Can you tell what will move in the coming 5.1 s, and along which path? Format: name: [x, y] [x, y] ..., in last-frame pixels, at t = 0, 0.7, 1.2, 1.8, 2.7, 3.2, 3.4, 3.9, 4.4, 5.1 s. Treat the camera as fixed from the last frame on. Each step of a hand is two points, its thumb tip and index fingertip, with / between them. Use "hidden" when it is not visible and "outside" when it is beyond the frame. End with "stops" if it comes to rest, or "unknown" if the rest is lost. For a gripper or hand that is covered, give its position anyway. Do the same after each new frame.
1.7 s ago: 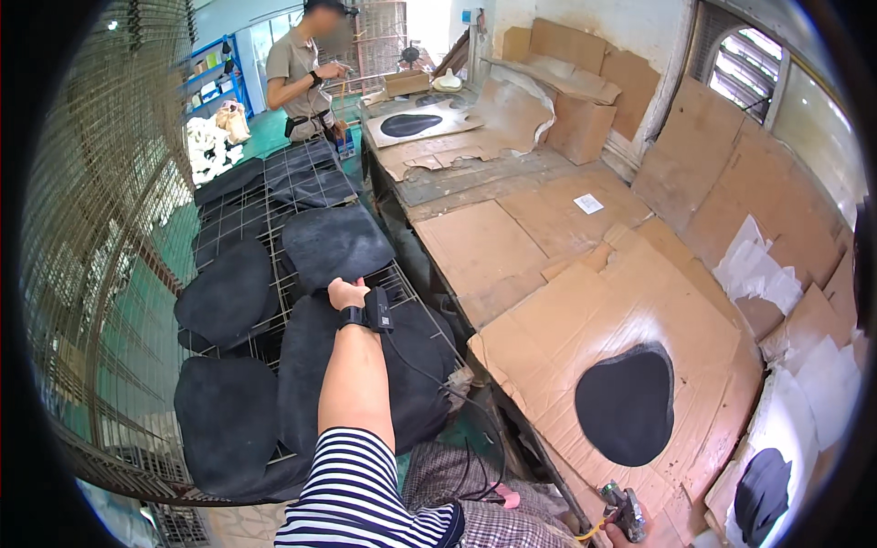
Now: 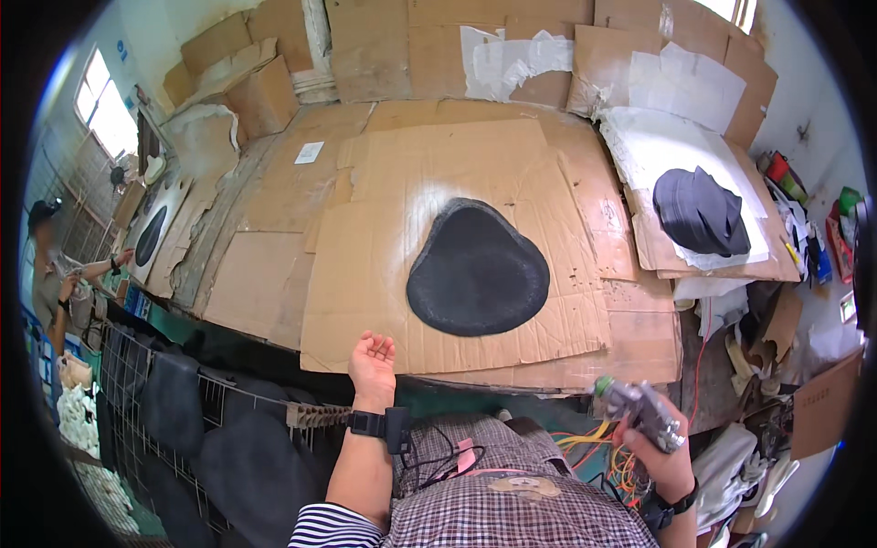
metal spray gun: [644, 410] [655, 416] [665, 397] [667, 427] [669, 397] [673, 403] [684, 402] [694, 401] [665, 413] [688, 356]
black saddle-shaped fabric piece: [477, 273] [477, 273] [477, 273] [479, 274] [489, 256] [464, 200] [395, 271] [349, 314] [357, 311] [356, 321]
left hand: [368, 339]/[368, 332] [374, 350]/[374, 344] [384, 351]/[385, 346] [419, 321]/[413, 316] [459, 257]/[459, 253] [401, 186]/[401, 184] [325, 271]/[329, 258] [286, 316]/[292, 306] [291, 313]/[298, 301] [318, 328]/[316, 320]
right hand: [625, 435]/[634, 392] [635, 442]/[646, 400] [647, 422]/[656, 384] [656, 446]/[661, 411] [655, 421]/[662, 385] [661, 424]/[665, 388] [672, 426]/[674, 393] [680, 423]/[687, 387] [653, 435]/[657, 399] [678, 394]/[681, 366]

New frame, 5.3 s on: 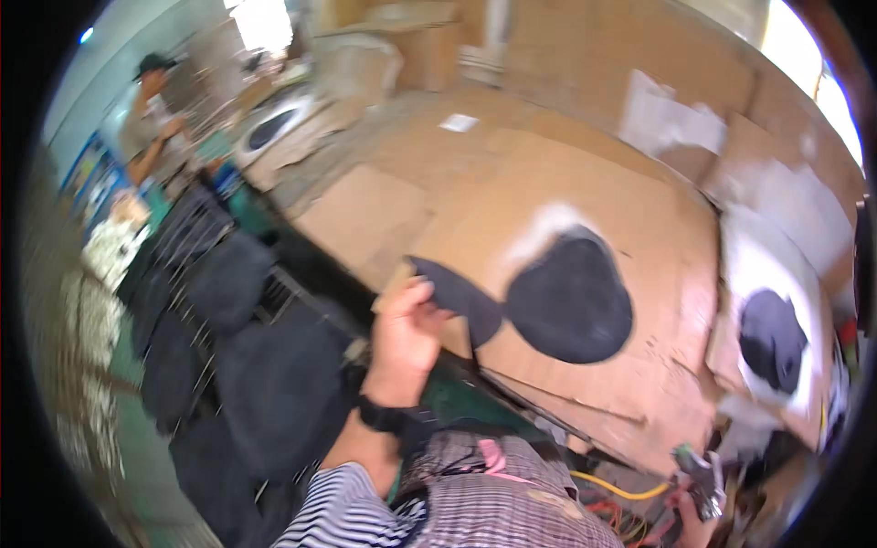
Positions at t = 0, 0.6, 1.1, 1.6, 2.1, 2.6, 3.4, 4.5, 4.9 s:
metal spray gun: [700, 479] [669, 516] [684, 500] [673, 498] [707, 488] [701, 440] [638, 400] stops
black saddle-shaped fabric piece: [462, 300] [490, 302] [502, 313] [493, 304] [499, 301] [515, 303] [490, 342] [494, 356] [521, 356]
left hand: [423, 287]/[424, 279] [443, 279]/[445, 276] [454, 284]/[455, 280] [449, 278]/[448, 277] [449, 278]/[451, 273] [475, 279]/[476, 271] [462, 321]/[461, 314] [462, 345]/[459, 338] [477, 342]/[475, 335]
right hand: [682, 493]/[696, 468] [653, 528]/[675, 498] [663, 513]/[678, 490] [654, 513]/[671, 484] [691, 498]/[708, 475] [684, 454]/[694, 435] [629, 413]/[635, 407] stops

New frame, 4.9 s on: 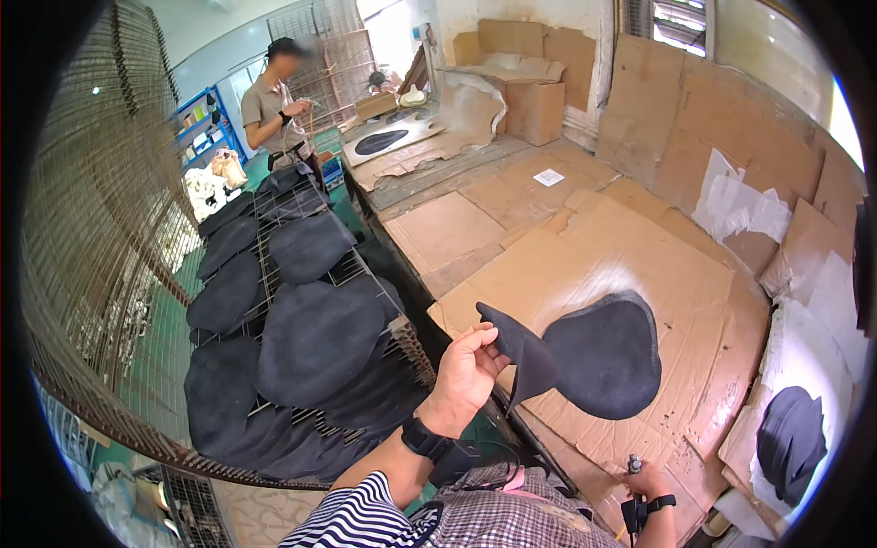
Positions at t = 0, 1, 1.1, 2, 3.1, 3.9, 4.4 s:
black saddle-shaped fabric piece: [525, 356] [537, 354] [536, 354] [535, 354] [505, 357] [496, 333] [491, 320]
left hand: [492, 332]/[492, 325] [508, 330]/[510, 324] [508, 330]/[512, 325] [512, 329]/[516, 323] [487, 333]/[491, 325] [504, 313]/[510, 308] [475, 314]/[480, 310]
right hand: [622, 477]/[630, 476] [623, 478]/[630, 478] [623, 478]/[630, 478] [624, 477]/[630, 476] [625, 476]/[632, 477] [608, 462]/[614, 461] [612, 451]/[614, 448]

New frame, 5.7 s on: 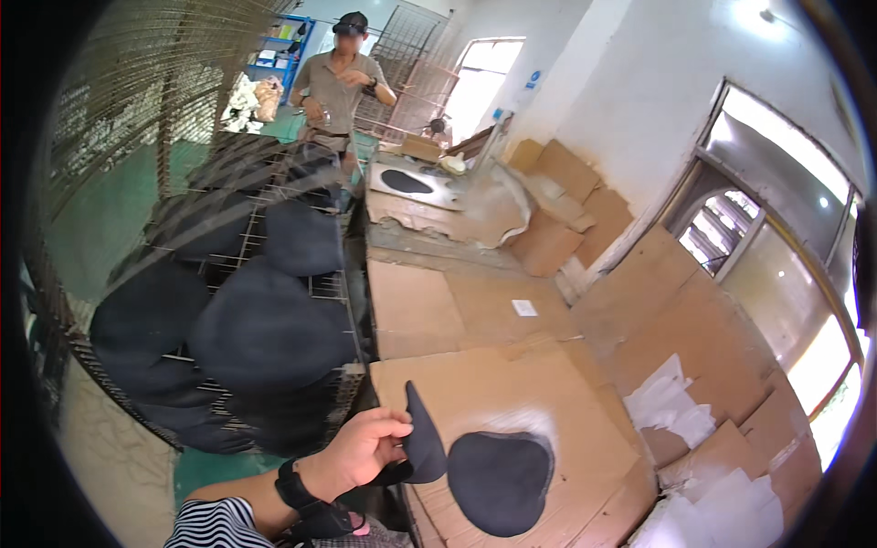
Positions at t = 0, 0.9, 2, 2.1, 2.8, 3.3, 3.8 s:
metal spray gun: hidden [409, 531] outside outside outside [429, 527] [416, 510]
black saddle-shaped fabric piece: [422, 438] [194, 270] hidden hidden hidden [132, 315] [132, 315]
black saddle-shaped fabric piece: [499, 481] [499, 481] [505, 475] [506, 478] [531, 447] [348, 265] [197, 171]
left hand: [404, 427]/[408, 423] [105, 263]/[112, 252] [438, 451]/[436, 451] [440, 452]/[439, 452] [493, 416]/[499, 416] [308, 218]/[317, 223] [204, 209]/[204, 214]
right hand: outside [400, 545]/[399, 529] outside outside outside [420, 536]/[421, 522] [406, 514]/[409, 501]

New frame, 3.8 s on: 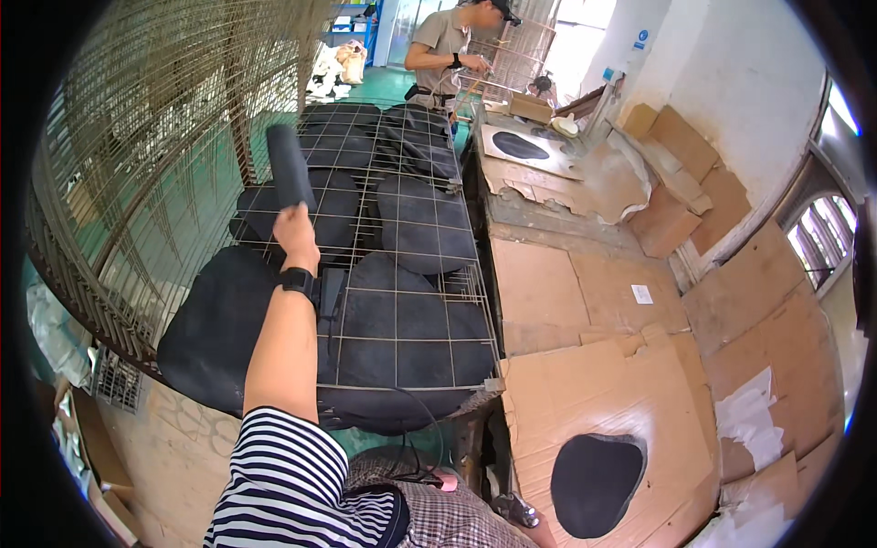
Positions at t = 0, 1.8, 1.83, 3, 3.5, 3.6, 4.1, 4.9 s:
metal spray gun: [515, 510] [503, 489] [503, 488] [515, 498] outside outside outside outside
black saddle-shaped fabric piece: [289, 170] [301, 156] [306, 152] [295, 204] [334, 235] [334, 235] hidden hidden
left hand: [304, 203]/[304, 208] [285, 152]/[286, 156] [288, 140]/[289, 144] [289, 245]/[293, 251] [361, 232]/[361, 227] [427, 244]/[425, 233] [566, 348]/[570, 336] [554, 390]/[559, 384]
right hand: [506, 514]/[510, 500] [495, 502]/[503, 489] [495, 501]/[503, 488] [506, 503]/[512, 489] outside outside outside outside

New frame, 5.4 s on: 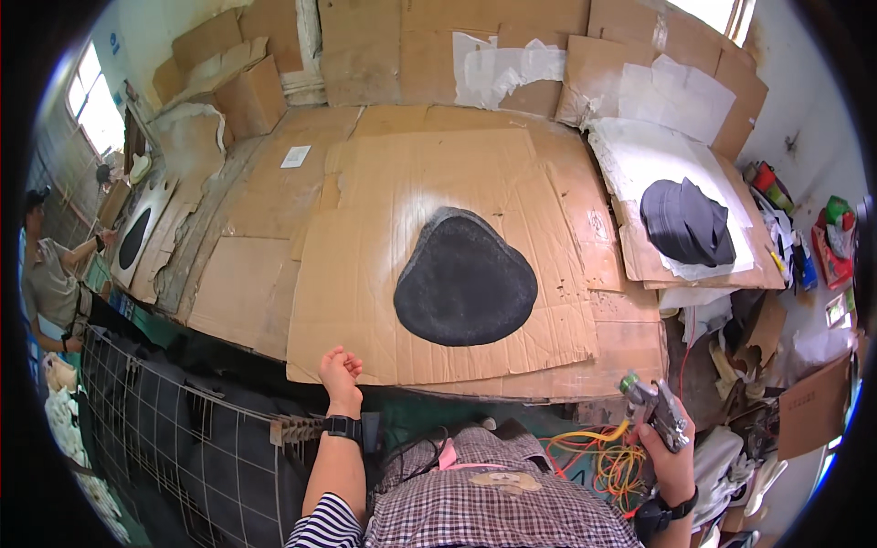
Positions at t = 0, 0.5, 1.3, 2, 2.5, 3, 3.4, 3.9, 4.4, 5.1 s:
metal spray gun: [658, 410] [647, 425] [658, 407] [676, 406] [646, 391] [635, 385] [617, 376] [549, 360] [495, 381] [524, 397]
black saddle-shaped fabric piece: [465, 281] [465, 281] [466, 282] [466, 281] [470, 269] [485, 265] [464, 181] [208, 302] [99, 422] [135, 443]
left hand: [341, 354]/[340, 347] [384, 339]/[385, 337] [401, 326]/[400, 325] [411, 321]/[406, 319] [412, 301]/[413, 304] [433, 236]/[434, 235] [400, 152]/[400, 150] [130, 263]/[129, 258] [127, 413]/[125, 425] [169, 417]/[165, 412]
right hand: [642, 424]/[652, 392] [636, 451]/[640, 411] [651, 430]/[652, 393] [670, 427]/[668, 398] [638, 416]/[639, 381] [627, 408]/[628, 376] [614, 400]/[610, 368] [552, 385]/[539, 361] [503, 405]/[485, 384] [527, 420]/[511, 389]

